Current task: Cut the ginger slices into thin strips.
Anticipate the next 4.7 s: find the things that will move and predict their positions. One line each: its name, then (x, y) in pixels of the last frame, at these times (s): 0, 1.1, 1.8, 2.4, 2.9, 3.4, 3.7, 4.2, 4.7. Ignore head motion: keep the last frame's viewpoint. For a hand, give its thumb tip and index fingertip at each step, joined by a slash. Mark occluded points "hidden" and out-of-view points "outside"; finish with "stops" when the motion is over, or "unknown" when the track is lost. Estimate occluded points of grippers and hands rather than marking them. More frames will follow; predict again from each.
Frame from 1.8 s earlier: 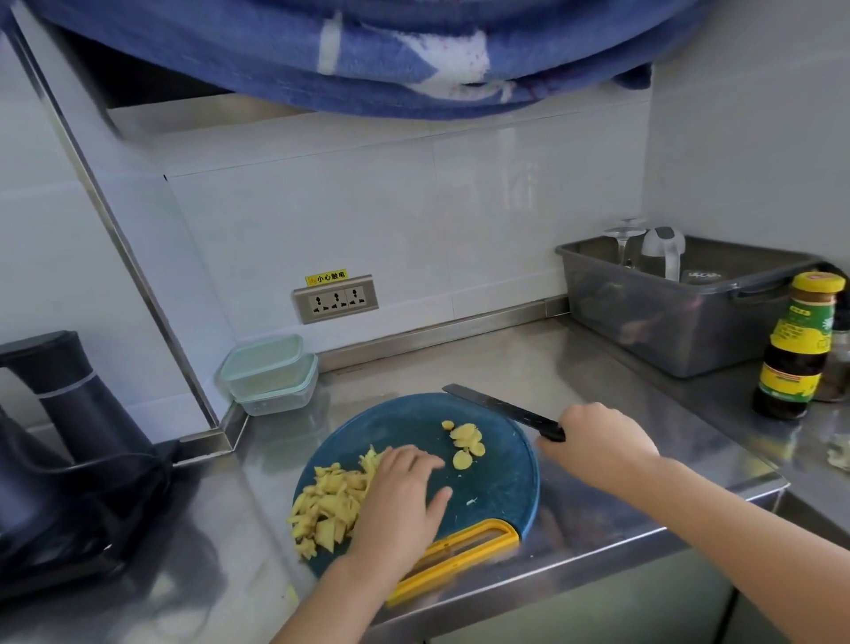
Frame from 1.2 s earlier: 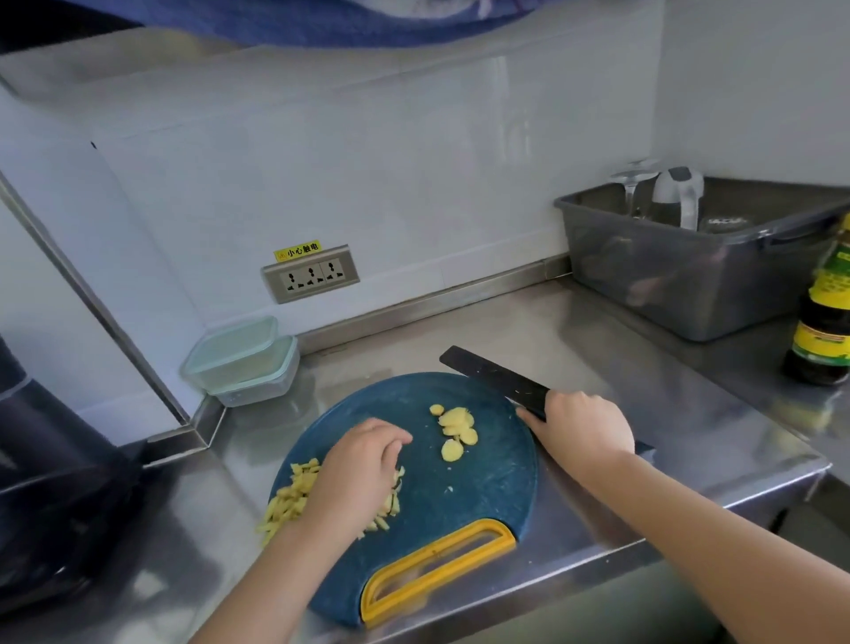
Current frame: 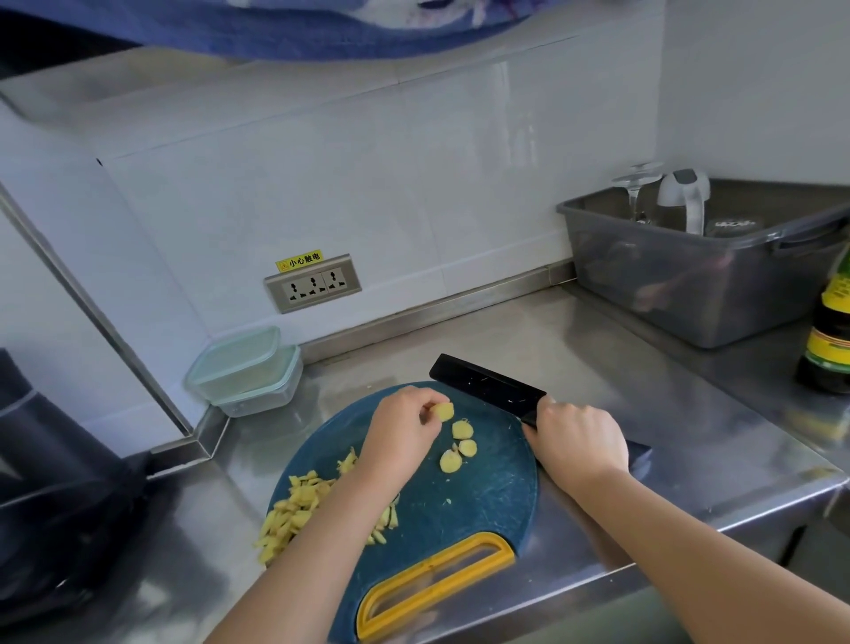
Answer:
black kitchen knife: (534, 405) (537, 406) (533, 438) (502, 506) (497, 508) (493, 509) (476, 497) (486, 504) (467, 502)
stack of ginger slices: (442, 412) (449, 413) (439, 496) (436, 494) (441, 498) (438, 499) (441, 501) (442, 500) (437, 504)
left hand: (437, 408)/(449, 397) (447, 410)/(451, 404) (454, 491)/(449, 466) (454, 492)/(448, 472) (458, 494)/(451, 487) (455, 496)/(451, 492) (446, 500)/(451, 492) (449, 499)/(447, 492) (447, 504)/(445, 500)
right hand: (517, 410)/(544, 410) (516, 409)/(546, 409) (512, 395)/(545, 456) (472, 466)/(518, 524) (467, 468)/(517, 531) (464, 470)/(510, 531) (453, 457)/(488, 518) (462, 465)/(510, 528) (453, 475)/(483, 529)

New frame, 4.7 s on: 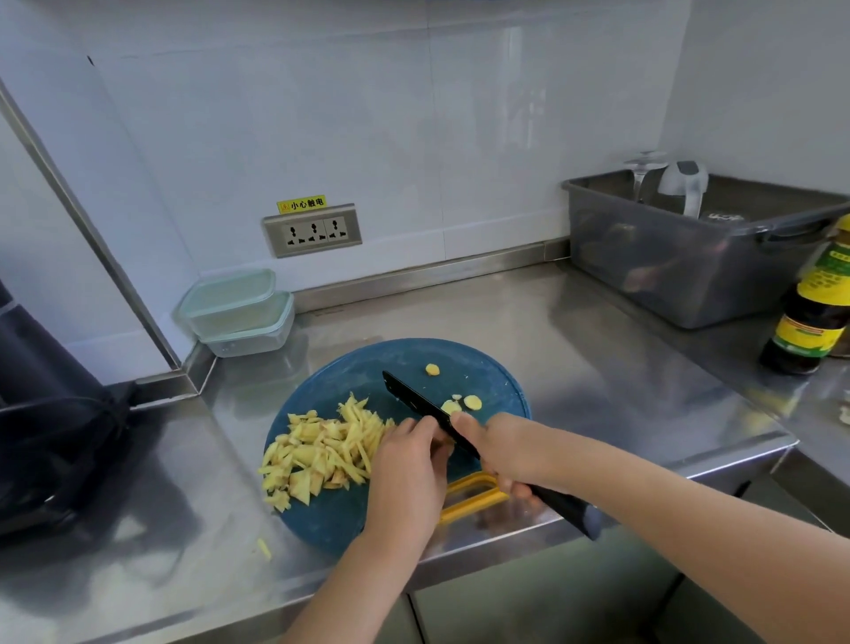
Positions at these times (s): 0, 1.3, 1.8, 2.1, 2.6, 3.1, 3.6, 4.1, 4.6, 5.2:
right hand: (460, 417)/(482, 468) (436, 407)/(464, 469) (461, 406)/(498, 467) (460, 408)/(498, 467) (445, 408)/(464, 464) (458, 408)/(487, 469) (455, 411)/(484, 470) (467, 407)/(496, 457) (465, 406)/(495, 461) (453, 409)/(478, 461)

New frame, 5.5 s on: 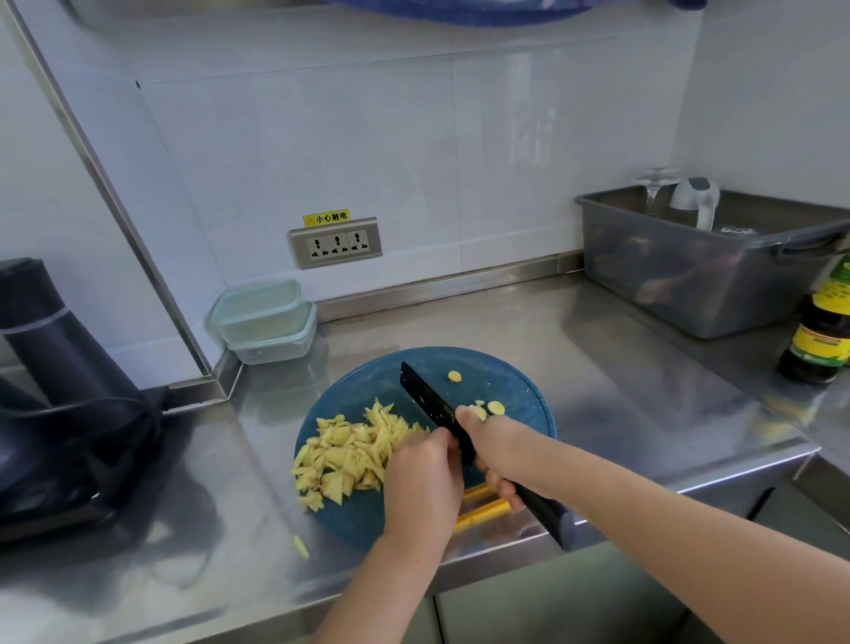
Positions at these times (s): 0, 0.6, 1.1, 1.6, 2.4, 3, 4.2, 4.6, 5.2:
black kitchen knife: (470, 445) (498, 451) (503, 413) (548, 402) (541, 391) (503, 400) (545, 392) stops
stack of ginger slices: hidden (467, 455) (467, 455) (483, 434) hidden hidden hidden hidden hidden
small ginger strip: (300, 547) (308, 541) (314, 536) hidden hidden hidden hidden hidden hidden
left hand: (456, 454)/(460, 457) (383, 452)/(393, 464) (305, 550)/(299, 560) (493, 419)/(473, 377) (500, 437)/(504, 410) (482, 426)/(495, 365) (482, 382)/(483, 380) (493, 398)/(488, 395) (502, 397)/(490, 399)
right hand: (454, 414)/(479, 476) (484, 413)/(500, 473) (490, 376)/(510, 436) (535, 369)/(559, 424) (527, 356)/(548, 410) (486, 411)/(519, 402) (520, 391)/(555, 408) stops

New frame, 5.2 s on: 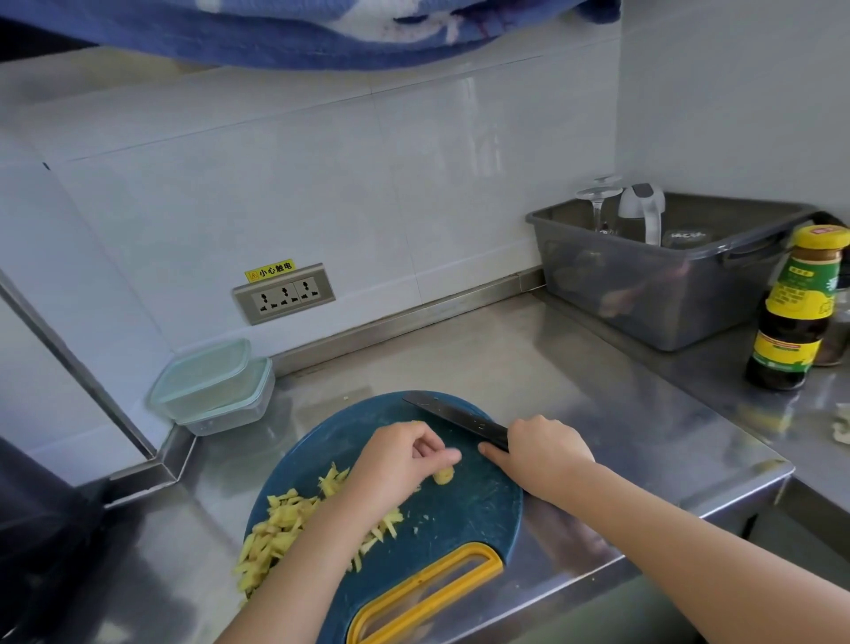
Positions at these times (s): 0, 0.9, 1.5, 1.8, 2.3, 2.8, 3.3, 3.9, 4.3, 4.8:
black kitchen knife: (505, 436) (503, 435) (504, 436) (503, 452) (487, 484) (485, 483) (468, 478) (471, 481) (466, 484) (470, 476)
left hand: (458, 450)/(447, 452) (436, 448)/(439, 448) (441, 457)/(444, 451) (441, 459)/(444, 446) (441, 466)/(446, 460) stops
right hand: (480, 438)/(518, 451) (481, 437)/(517, 452) (480, 439)/(516, 450) (476, 442)/(520, 478) (460, 451)/(499, 507) (465, 445)/(495, 502) (464, 459)/(480, 492) (454, 445)/(486, 499) (457, 457)/(479, 500) (456, 444)/(485, 496)

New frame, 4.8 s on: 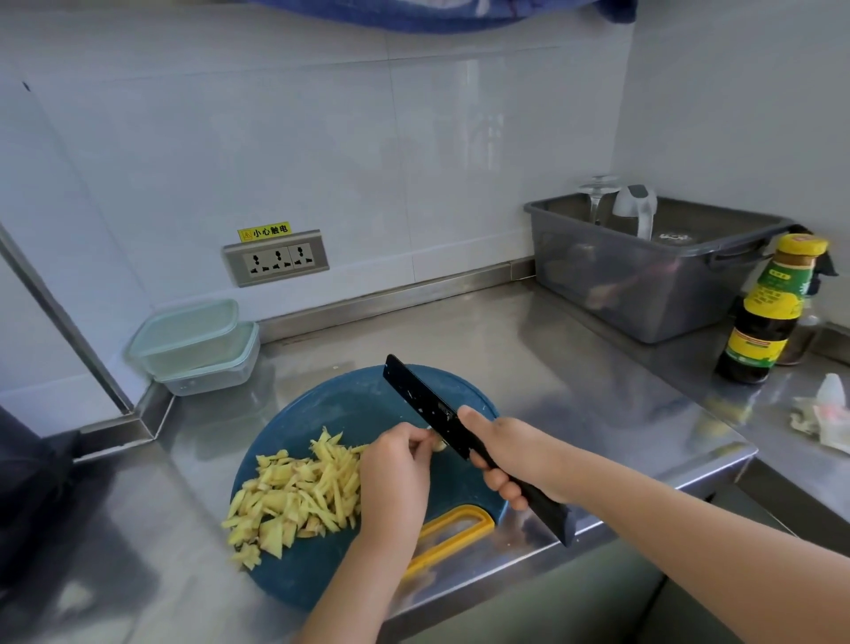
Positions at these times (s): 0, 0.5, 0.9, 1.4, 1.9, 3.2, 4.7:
black kitchen knife: (469, 442) (462, 450) (468, 449) (470, 449) (465, 448) (460, 458) (525, 408)
left hand: (433, 436)/(433, 434) (433, 436)/(434, 437) (433, 437)/(435, 435) (429, 436)/(434, 433) (432, 435)/(435, 433) (424, 439)/(428, 432) (366, 416)/(335, 371)
right hand: (456, 412)/(483, 461) (450, 421)/(479, 470) (456, 413)/(476, 463) (455, 413)/(484, 465) (451, 415)/(480, 467) (444, 423)/(471, 482) (508, 423)/(539, 438)

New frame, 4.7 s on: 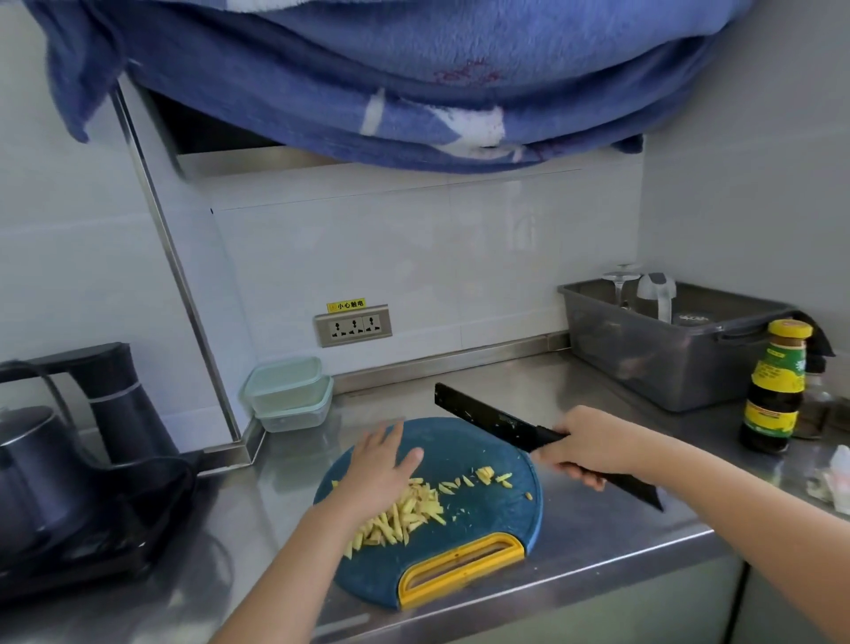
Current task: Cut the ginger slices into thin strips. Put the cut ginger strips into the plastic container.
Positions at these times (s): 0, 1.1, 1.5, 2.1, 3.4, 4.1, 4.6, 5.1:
black kitchen knife: (542, 440) (553, 447) (541, 454) (568, 438) (577, 444) stops
round blue cutting board with yellow handle: (429, 505) (429, 505) (433, 504) (436, 509) (450, 526) stops
plastic container with mint green lid: (284, 384) (284, 384) (284, 384) (284, 384) (290, 379) (382, 383) (386, 417) (364, 417)
left hand: (422, 448)/(398, 413) (404, 429)/(392, 403) (398, 417)/(392, 416) (355, 435)/(352, 450) (283, 390)/(283, 387) (372, 403)/(375, 390) (333, 394)/(416, 404) (380, 414)/(398, 397)
right hand: (532, 457)/(556, 470) (552, 463)/(564, 472) (519, 437)/(550, 477) (550, 439)/(571, 442) (450, 442)/(466, 445) (399, 378)/(405, 394) (426, 403)/(423, 412) (392, 465)/(403, 452)

